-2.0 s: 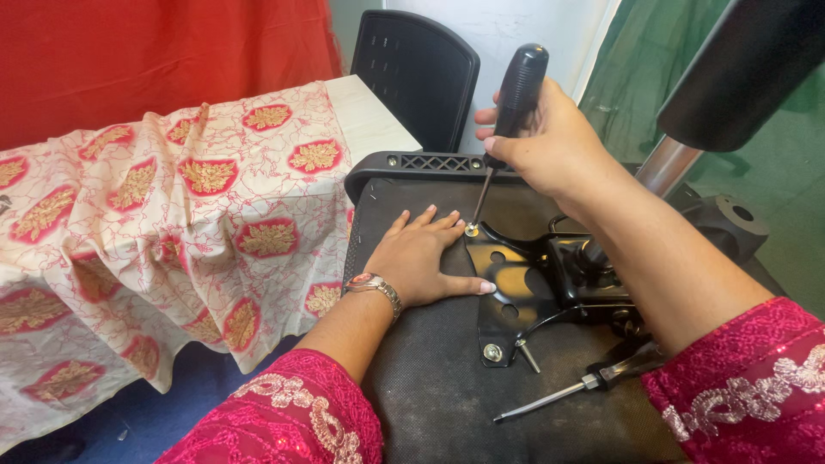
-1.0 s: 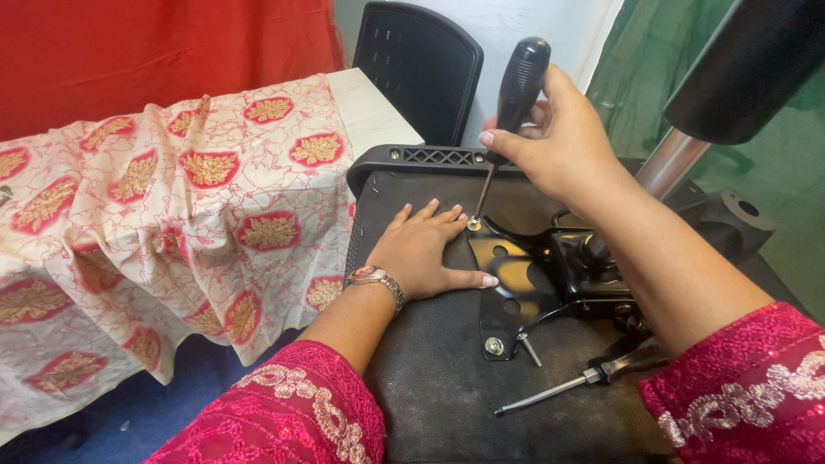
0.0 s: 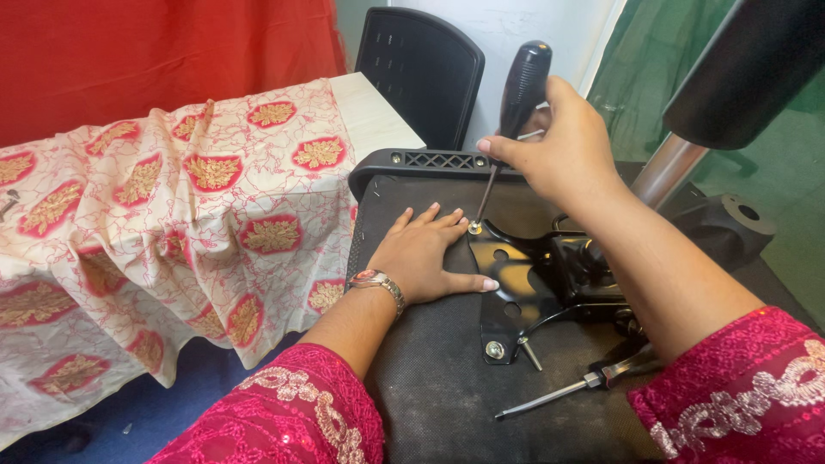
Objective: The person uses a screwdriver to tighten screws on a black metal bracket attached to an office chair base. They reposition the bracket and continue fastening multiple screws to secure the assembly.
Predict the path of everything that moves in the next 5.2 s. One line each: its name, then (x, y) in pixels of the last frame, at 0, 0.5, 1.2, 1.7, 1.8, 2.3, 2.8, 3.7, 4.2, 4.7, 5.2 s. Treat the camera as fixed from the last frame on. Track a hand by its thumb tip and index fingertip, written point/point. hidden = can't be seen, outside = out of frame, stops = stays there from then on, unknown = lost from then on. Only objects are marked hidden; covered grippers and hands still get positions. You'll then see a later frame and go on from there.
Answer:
black-handled screwdriver: (514, 111) (531, 117) (517, 117) (514, 115) (520, 115) (534, 122) (520, 118) (526, 117) (518, 116) (508, 116) (519, 119)
right hand: (492, 152)/(529, 118) (498, 146)/(535, 120) (484, 144)/(505, 103) (494, 146)/(518, 110) (502, 151)/(540, 114) (497, 140)/(523, 120) (492, 141)/(509, 103) (488, 143)/(514, 109) (486, 140)/(506, 101) (488, 146)/(499, 109) (482, 146)/(506, 110)

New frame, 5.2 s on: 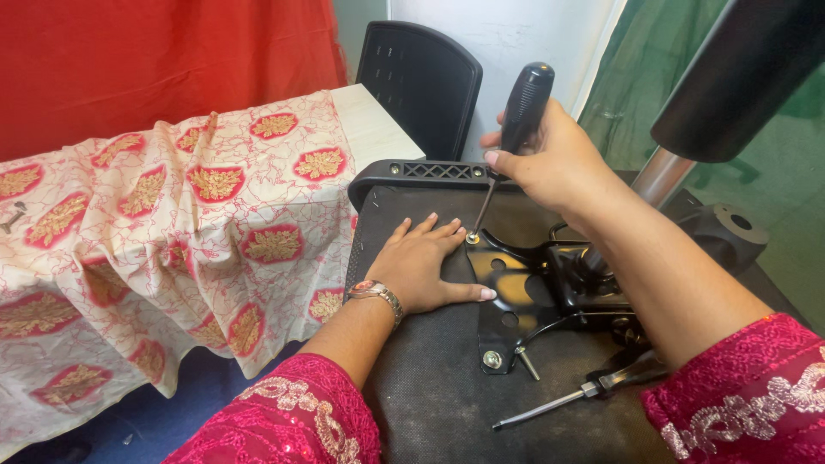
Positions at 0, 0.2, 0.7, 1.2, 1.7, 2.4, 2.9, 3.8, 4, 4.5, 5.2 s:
right hand: (481, 155)/(504, 119) (491, 157)/(536, 127) (494, 156)/(531, 130) (491, 151)/(518, 118) (485, 153)/(511, 111) (497, 153)/(537, 121) (487, 148)/(541, 107) (493, 154)/(529, 123) (489, 153)/(528, 118) (496, 152)/(521, 118) (501, 159)/(538, 126)

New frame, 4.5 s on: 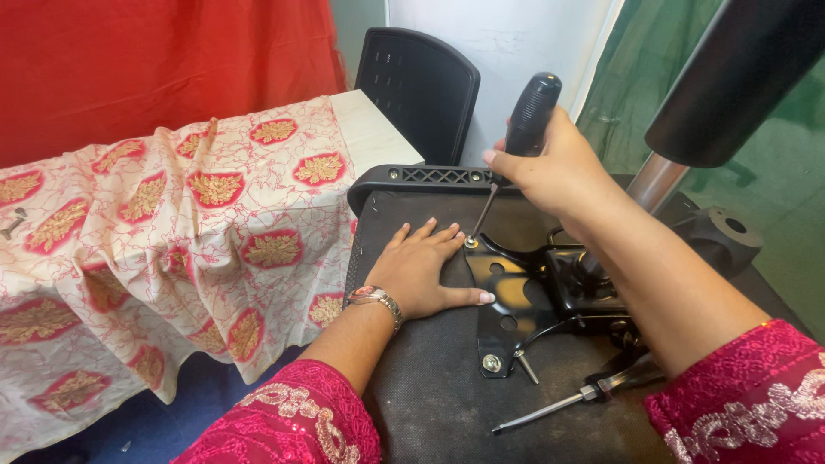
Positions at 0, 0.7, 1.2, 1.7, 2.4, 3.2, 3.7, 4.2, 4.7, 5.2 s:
black-handled screwdriver: (522, 134) (517, 131) (517, 133) (509, 130) (504, 132) (521, 135) (511, 134) (514, 134) (504, 130) (503, 132)
right hand: (490, 157)/(514, 123) (495, 163)/(531, 130) (485, 166)/(522, 140) (483, 161)/(528, 131) (481, 156)/(503, 110) (486, 159)/(533, 115) (477, 154)/(514, 119) (479, 157)/(507, 114) (471, 151)/(495, 116) (468, 156)/(493, 114)

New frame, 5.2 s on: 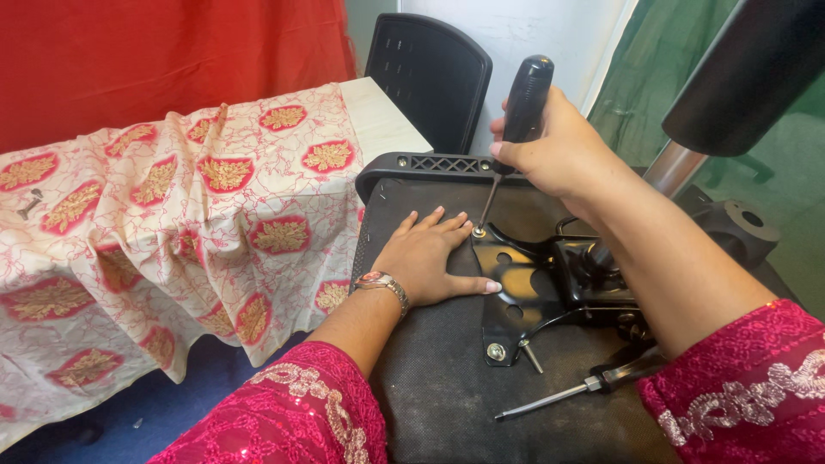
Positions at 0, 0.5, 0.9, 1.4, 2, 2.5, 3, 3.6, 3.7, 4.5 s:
right hand: (483, 145)/(510, 103) (493, 147)/(511, 111) (492, 152)/(507, 111) (490, 150)/(507, 104) (492, 154)/(526, 120) (498, 155)/(538, 123) (495, 155)/(534, 123) (489, 151)/(536, 102) (489, 152)/(524, 107) (489, 155)/(538, 122)

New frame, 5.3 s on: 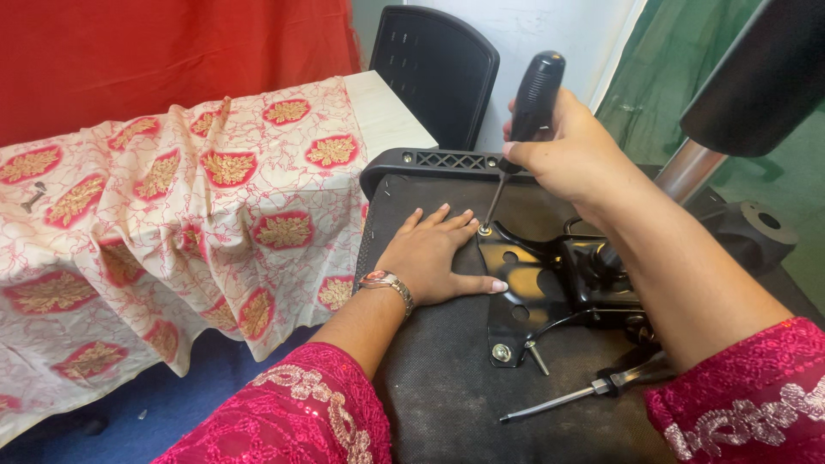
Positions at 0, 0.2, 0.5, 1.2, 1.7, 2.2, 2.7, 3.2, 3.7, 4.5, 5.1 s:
right hand: (497, 146)/(513, 106) (498, 155)/(525, 114) (503, 146)/(529, 108) (498, 148)/(519, 102) (495, 144)/(524, 104) (503, 148)/(541, 112) (508, 154)/(562, 118) (503, 154)/(538, 118) (501, 155)/(516, 111) (501, 155)/(524, 117) (499, 161)/(513, 127)

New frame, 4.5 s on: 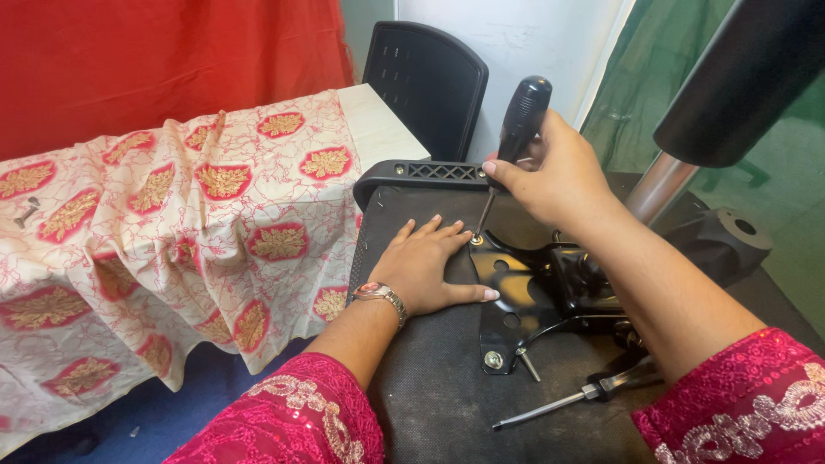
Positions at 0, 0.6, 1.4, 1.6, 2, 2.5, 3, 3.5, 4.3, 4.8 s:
black-handled screwdriver: (514, 135) (506, 141) (495, 141) (502, 139) (521, 142) (528, 254) (479, 333) (457, 328) (467, 312) (467, 312)
silver screw: hidden hidden hidden hidden hidden hidden hidden hidden (598, 324) (638, 311)
left hand: (493, 301)/(464, 233) (493, 300)/(461, 232) (494, 301)/(465, 232) (496, 301)/(468, 231) (494, 297)/(465, 231) (474, 259)/(455, 228) (463, 258)/(480, 288) (464, 290)/(433, 266) (488, 294)/(453, 254) (538, 319)/(514, 277)
right hand: (489, 167)/(511, 130) (488, 173)/(500, 139) (487, 178)/(495, 130) (487, 172)/(504, 140) (491, 171)/(530, 144) (504, 251)/(508, 222) (486, 306)/(469, 273) (568, 323)/(579, 309) (609, 337)/(632, 327) (652, 311)/(640, 303)

